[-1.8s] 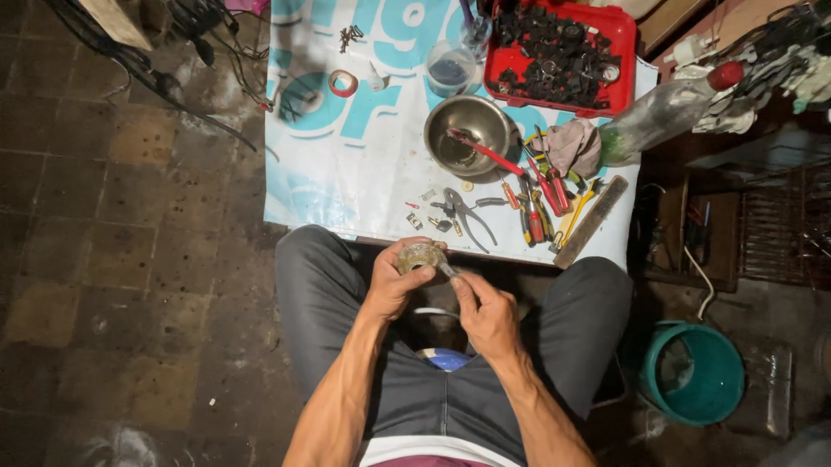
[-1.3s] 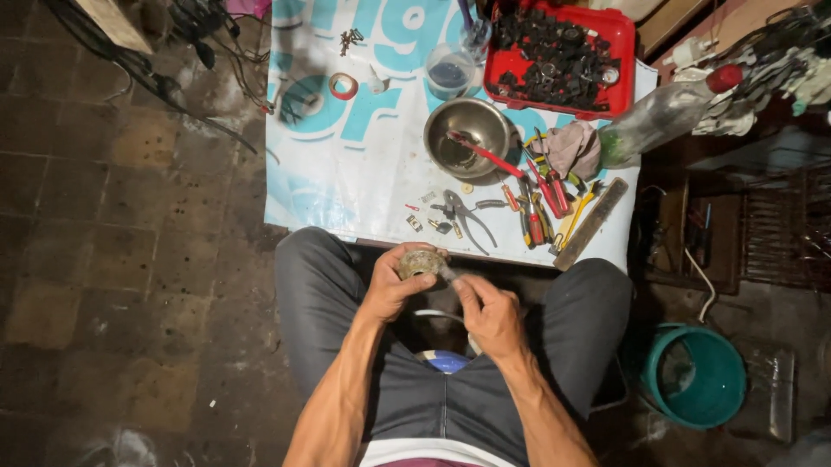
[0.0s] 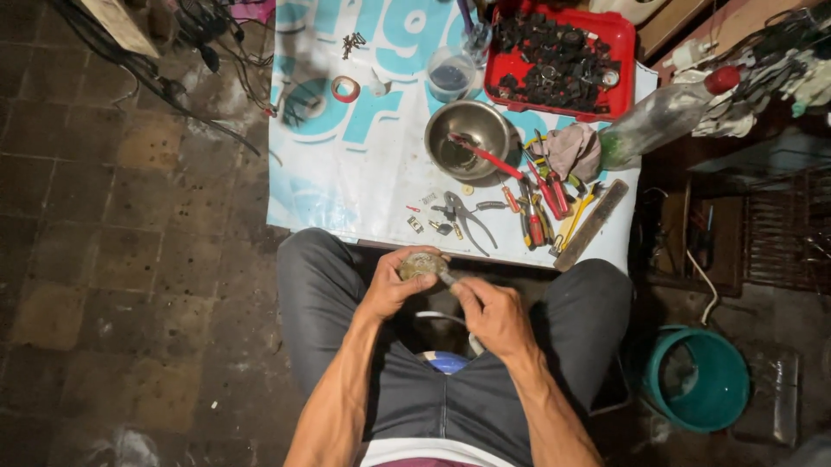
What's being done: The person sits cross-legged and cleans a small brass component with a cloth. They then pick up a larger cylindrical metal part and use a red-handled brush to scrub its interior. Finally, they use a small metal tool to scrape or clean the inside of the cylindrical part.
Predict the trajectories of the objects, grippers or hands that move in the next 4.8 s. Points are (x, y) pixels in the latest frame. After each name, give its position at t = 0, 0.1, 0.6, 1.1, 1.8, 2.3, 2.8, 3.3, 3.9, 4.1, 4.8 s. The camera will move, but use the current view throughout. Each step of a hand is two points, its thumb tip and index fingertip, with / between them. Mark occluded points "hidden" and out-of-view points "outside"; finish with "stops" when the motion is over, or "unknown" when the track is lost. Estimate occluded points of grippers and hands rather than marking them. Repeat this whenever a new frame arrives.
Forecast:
round metal regulator body with brass nozzle: (419, 267) (420, 268) (420, 263) (421, 261) (417, 258) (418, 260) (418, 257) (419, 258) (420, 253) (423, 238) (420, 229)
small metal scraping blade: (447, 278) (447, 280) (451, 272) (449, 267) (444, 266) (444, 268) (443, 264) (443, 266) (443, 261) (441, 251) (441, 234)
left hand: (442, 280)/(440, 251) (440, 282)/(440, 253) (437, 272)/(434, 249) (439, 270)/(434, 244) (431, 263)/(421, 244) (433, 268)/(422, 244) (438, 264)/(423, 243) (443, 267)/(427, 243) (436, 261)/(424, 237) (429, 239)/(419, 224) (418, 227)/(410, 214)
right hand: (459, 289)/(454, 286) (459, 289)/(455, 285) (464, 281)/(459, 278) (464, 277)/(460, 273) (457, 277)/(453, 274) (459, 279)/(455, 276) (457, 274)/(454, 271) (457, 278)/(455, 274) (455, 272)/(452, 269) (452, 260)/(450, 259) (447, 245)/(460, 256)

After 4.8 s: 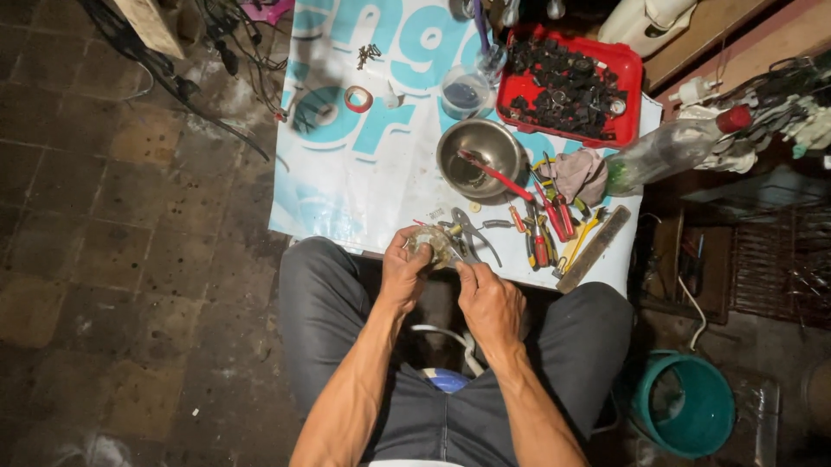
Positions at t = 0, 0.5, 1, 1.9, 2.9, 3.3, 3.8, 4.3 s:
round metal regulator body with brass nozzle: (428, 245) (430, 247) (435, 247) (444, 245) (422, 232) stops
small metal scraping blade: (453, 253) (453, 258) (459, 257) (464, 224) (461, 217) (443, 250) (438, 257) (445, 250)
left hand: (427, 243)/(419, 229) (439, 252)/(422, 234) (443, 249)/(428, 235) (456, 268)/(453, 233) (433, 249)/(418, 211) (425, 249)/(408, 215) (430, 250)/(410, 217) (432, 247)/(414, 215)
right hand: (460, 264)/(470, 276) (456, 269)/(467, 285) (469, 264)/(471, 279) (463, 231)/(460, 250) (451, 227)/(447, 250) (456, 260)/(450, 261) (447, 263)/(440, 263) (452, 260)/(449, 257)

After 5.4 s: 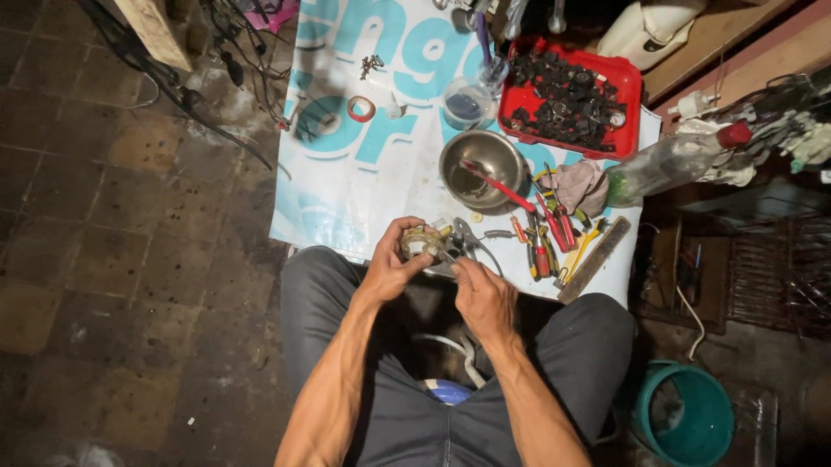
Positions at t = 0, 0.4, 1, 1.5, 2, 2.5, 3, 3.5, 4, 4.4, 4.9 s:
round metal regulator body with brass nozzle: (423, 243) (421, 240) (422, 241) (423, 240) (424, 242) (425, 237) (424, 233) (422, 223) (426, 223) (428, 217) (433, 220)
small metal scraping blade: (448, 258) (441, 257) (441, 261) (444, 253) (445, 254) (449, 251) (449, 253) (444, 246) (447, 244) (454, 236) (455, 239)
left hand: (434, 259)/(422, 223) (433, 256)/(421, 220) (434, 258)/(422, 223) (436, 256)/(424, 222) (435, 257)/(424, 223) (436, 253)/(425, 217) (436, 246)/(420, 212) (439, 236)/(417, 206) (443, 239)/(426, 202) (449, 235)/(426, 199) (450, 241)/(434, 200)
right hand: (454, 267)/(455, 264) (449, 266)/(449, 264) (452, 267)/(446, 267) (451, 264)/(453, 258) (456, 265)/(454, 259) (461, 258)/(458, 255) (460, 261)/(456, 260) (453, 250)/(445, 252) (458, 248)/(455, 247) (465, 244)/(461, 244) (464, 244)/(462, 244)

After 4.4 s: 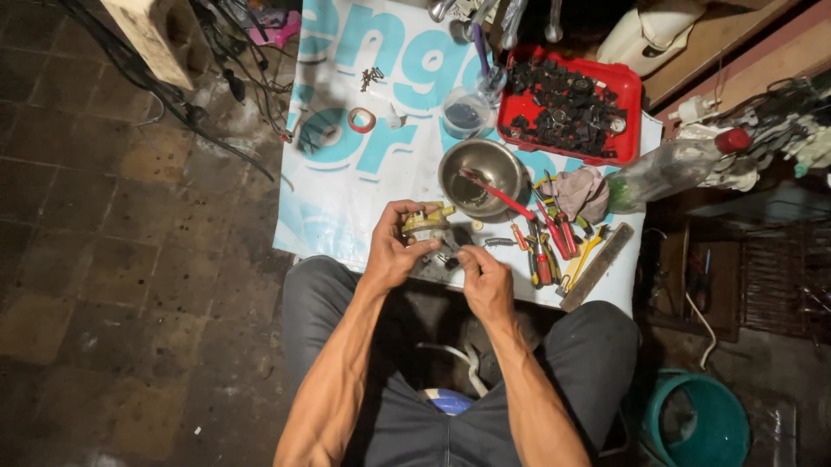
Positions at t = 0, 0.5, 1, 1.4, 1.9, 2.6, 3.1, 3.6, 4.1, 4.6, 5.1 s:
left hand: (445, 243)/(422, 208) (447, 250)/(430, 209) (448, 249)/(435, 208) (450, 251)/(436, 210) (452, 247)/(432, 208) (453, 242)/(423, 208) (453, 241)/(420, 208) (446, 249)/(424, 209) (451, 255)/(432, 211) (437, 247)/(424, 213) (436, 242)/(428, 227)

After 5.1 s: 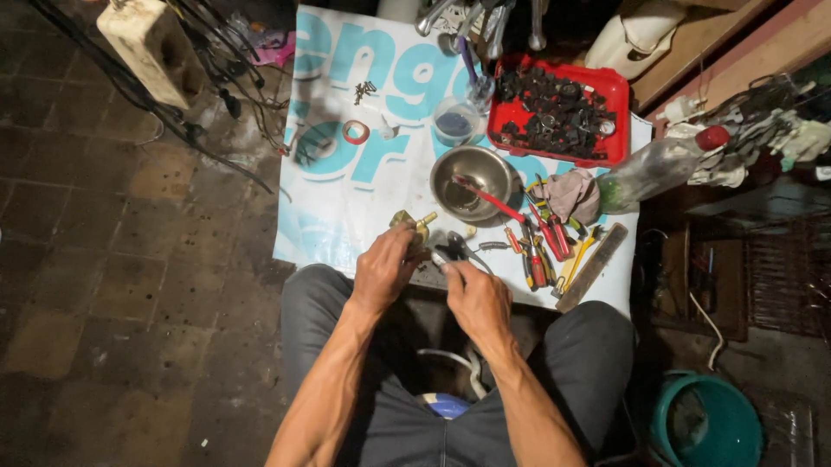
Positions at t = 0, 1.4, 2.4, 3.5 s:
round metal regulator body with brass nozzle: (410, 233) (352, 268) stops
small metal scraping blade: (439, 259) (403, 237) (438, 257) (406, 203)
pair of small metal clips: hidden (411, 253) (379, 196) (379, 196)
left hand: (424, 247)/(415, 232) (361, 267)/(333, 259) (357, 261)/(336, 257) (359, 264)/(335, 252)
right hand: (447, 266)/(448, 270) (409, 258)/(417, 253) (440, 273)/(451, 264) (406, 215)/(418, 213)

